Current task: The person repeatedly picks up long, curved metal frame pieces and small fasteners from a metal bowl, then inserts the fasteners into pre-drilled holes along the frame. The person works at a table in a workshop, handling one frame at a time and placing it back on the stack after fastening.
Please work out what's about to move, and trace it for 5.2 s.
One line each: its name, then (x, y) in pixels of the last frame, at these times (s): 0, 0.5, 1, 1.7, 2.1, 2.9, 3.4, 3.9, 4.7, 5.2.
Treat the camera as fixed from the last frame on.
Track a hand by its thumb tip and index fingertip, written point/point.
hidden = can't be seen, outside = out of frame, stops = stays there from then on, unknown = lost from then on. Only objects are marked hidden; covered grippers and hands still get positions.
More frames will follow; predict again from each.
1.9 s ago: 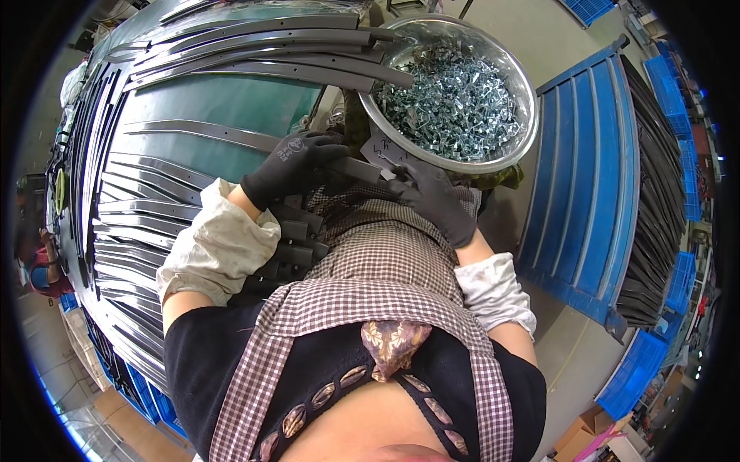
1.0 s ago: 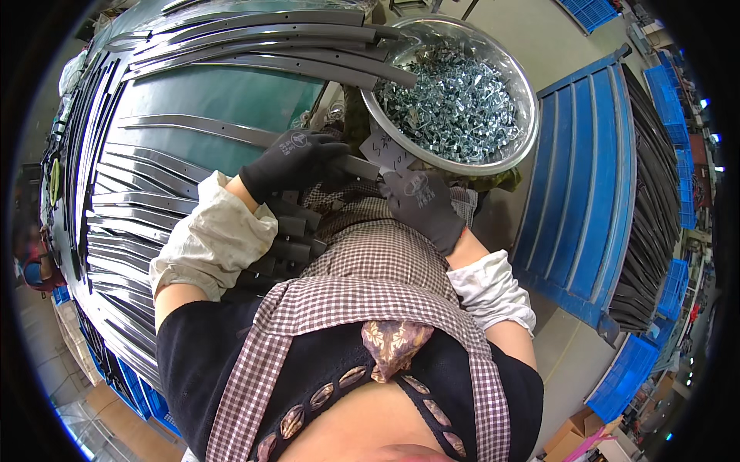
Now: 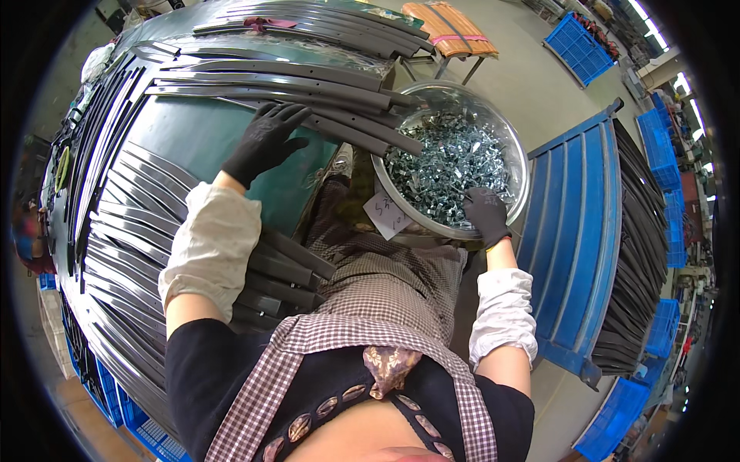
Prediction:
curved dark metal frame piece: (281, 112) (267, 153) (268, 170) (268, 170) (271, 170) (272, 171) (270, 172) (235, 177) (226, 189) hidden
curved dark metal frame piece: hidden hidden hidden hidden hidden hidden hidden hidden (271, 131) (275, 168)
thin metal insertion tool: hidden hidden (385, 246) (371, 269) (395, 244) (397, 235) hidden hidden hidden (446, 215)
small silver fastener: hidden (472, 184) (369, 249) (380, 237) (386, 231) hidden hidden hidden hidden hidden
left hand: (304, 139)/(310, 113) (310, 186)/(310, 164) (361, 280)/(359, 250) (365, 257)/(356, 265) (341, 212)/(352, 187) (332, 216)/(346, 192) (328, 214)/(346, 195) (283, 205)/(282, 184) (304, 141)/(308, 126) (311, 198)/(314, 185)
right hand: (465, 202)/(469, 195) (473, 189)/(474, 189) (372, 257)/(363, 248) (372, 277)/(379, 235) (394, 245)/(399, 217) (398, 241)/(401, 235) (379, 237)/(386, 236) (458, 199)/(466, 197) (476, 189)/(474, 186) (443, 226)/(437, 212)

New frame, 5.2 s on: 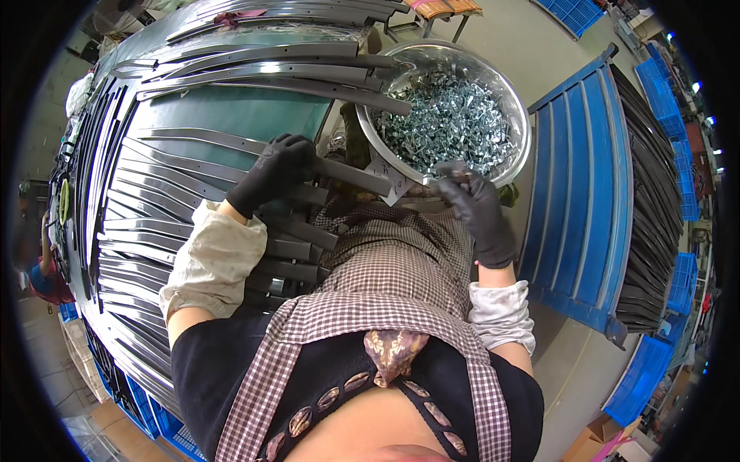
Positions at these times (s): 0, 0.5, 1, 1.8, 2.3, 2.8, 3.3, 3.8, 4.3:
curved dark metal frame piece: (264, 149) (270, 158) (270, 158) (270, 157) (270, 158) (271, 156) (262, 156) (209, 187) (207, 221)
thin metal insertion tool: (446, 171) (397, 223) (386, 239) (399, 216) (404, 201) (403, 209) (401, 210) hidden hidden
small silver fastener: (428, 181) (377, 232) hidden hidden hidden hidden hidden hidden hidden
left hand: (307, 173)/(308, 160) (367, 248)/(374, 225) (377, 235)/(364, 232) (339, 194)/(351, 174) (337, 193)/(349, 174) (341, 195)/(350, 170) (334, 188)/(347, 169) (227, 160)/(215, 168) (192, 187)/(184, 199)
right hand: (444, 183)/(436, 170) (388, 234)/(377, 218) (383, 251)/(392, 212) (412, 219)/(411, 195) (397, 204)/(403, 192) (405, 217)/(412, 216) (408, 217)/(412, 210) (451, 160)/(458, 160) (454, 151)/(463, 139)

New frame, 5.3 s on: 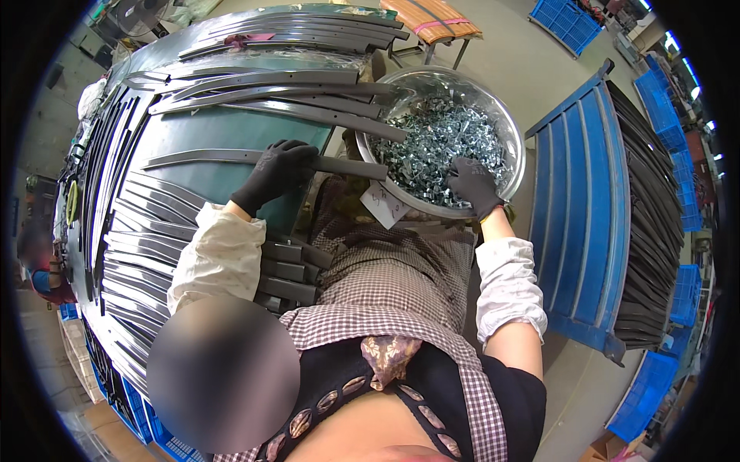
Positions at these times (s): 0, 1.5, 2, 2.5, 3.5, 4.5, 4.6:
curved dark metal frame piece: (264, 158) (268, 167) (267, 169) (271, 176) (271, 179) hidden hidden
thin metal insertion tool: hidden (387, 237) (389, 215) (392, 219) (398, 227) hidden hidden
small silver fastener: hidden (373, 255) (384, 206) hidden hidden hidden hidden
left hand: (311, 170)/(314, 153) (357, 249)/(380, 235) (342, 203)/(355, 173) (343, 218)/(356, 194) (341, 213)/(361, 192) (291, 101)/(295, 72) (290, 101)/(296, 76)
right hand: (450, 176)/(456, 170) (381, 264)/(371, 233) (392, 233)/(397, 205) (388, 219)/(388, 206) (403, 229)/(413, 226) (426, 170)/(431, 165) (433, 171)/(437, 168)

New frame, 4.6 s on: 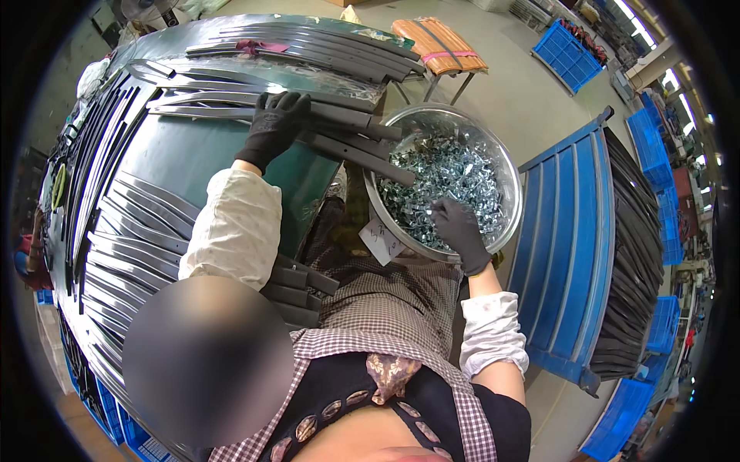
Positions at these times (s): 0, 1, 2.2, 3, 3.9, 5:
curved dark metal frame piece: (268, 114) (286, 200) (276, 202) (281, 217) stops
curved dark metal frame piece: (266, 100) (277, 187) (281, 163) stops
thin metal insertion tool: hidden (481, 222) (471, 245) (399, 291) (397, 263) hidden
small silver fastener: hidden hidden (443, 247) (379, 293) (387, 268) hidden
left hand: (298, 122)/(308, 97) (339, 224)/(352, 203) (336, 225)/(347, 208) (366, 304)/(372, 291) (345, 252)/(358, 231) (346, 247)/(360, 231)
right hand: (433, 212)/(436, 208) (464, 223)/(458, 223) (449, 252)/(444, 246) (384, 302)/(380, 287) (394, 276)/(401, 252) (388, 267)/(392, 260)

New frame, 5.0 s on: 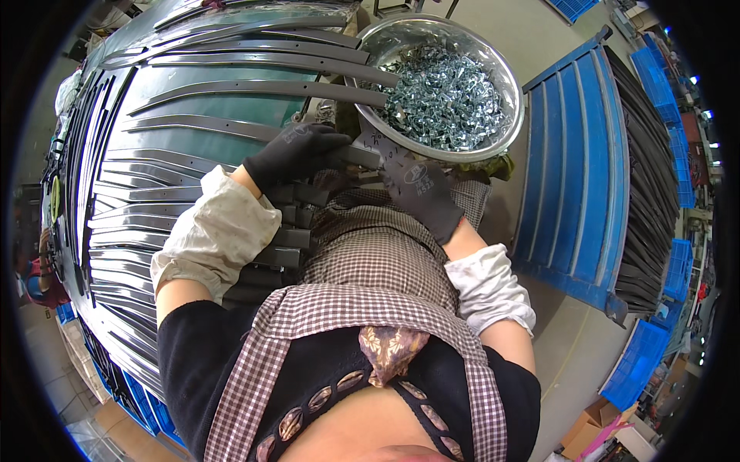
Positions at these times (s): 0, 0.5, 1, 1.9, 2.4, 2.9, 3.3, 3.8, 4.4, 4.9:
curved dark metal frame piece: (257, 132) (246, 151) (210, 187) hidden hidden hidden hidden hidden hidden hidden
curved dark metal frame piece: (257, 87) (257, 87) (257, 87) (249, 128) (256, 128) (254, 131) (257, 135) (254, 132) (252, 137) (203, 198)
thin metal insertion tool: hidden hidden hidden (417, 157) (381, 203) (389, 181) (387, 177) (385, 173) hidden hidden
small silver fastener: hidden hidden hidden (398, 133) (365, 196) (385, 171) hidden hidden hidden hidden
left hand: (336, 159)/(349, 141) (342, 174)/(362, 147) (276, 195)/(287, 174) (308, 147)/(314, 125) (343, 210)/(359, 198) (338, 160)/(346, 129) (335, 174)/(349, 147) (332, 166)/(347, 140) (331, 166)/(347, 145) (271, 236)/(291, 207)
right hand: (385, 176)/(389, 170) (438, 148)/(445, 148) (401, 117)/(411, 114) (407, 164)/(405, 151) (361, 224)/(360, 201) (392, 195)/(395, 173) (380, 181)/(382, 156) (396, 183)/(398, 178) (410, 179)/(417, 175) (420, 111)/(417, 98)

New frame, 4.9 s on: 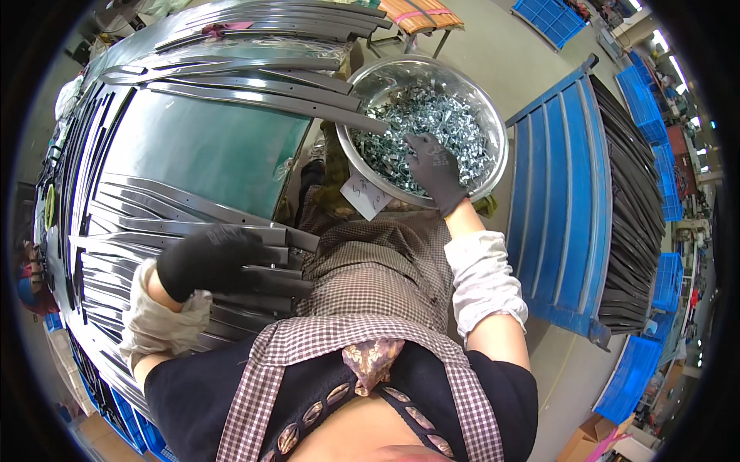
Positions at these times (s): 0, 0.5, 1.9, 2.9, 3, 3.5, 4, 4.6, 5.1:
curved dark metal frame piece: (266, 100) (270, 107) (261, 176) (261, 176) (261, 177) (259, 176) (259, 176) (253, 183) (199, 255)
thin metal insertion tool: hidden hidden (379, 225) (379, 227) (381, 226) (391, 219) (383, 223) (396, 220) hidden
left hand: (266, 276)/(285, 250) (311, 124)/(317, 108) (343, 261)/(368, 232) (331, 220)/(342, 197) (330, 220)/(342, 197) (328, 213)/(345, 190) (326, 212)/(343, 190) (334, 213)/(353, 188) (250, 269)/(270, 244)
right hand: (409, 154)/(407, 142) (439, 153)/(440, 152) (378, 235)/(378, 221) (386, 232)/(380, 210) (382, 229)/(378, 208) (395, 230)/(400, 227) (384, 229)/(392, 226) (398, 228)/(404, 219) (419, 163)/(429, 154)

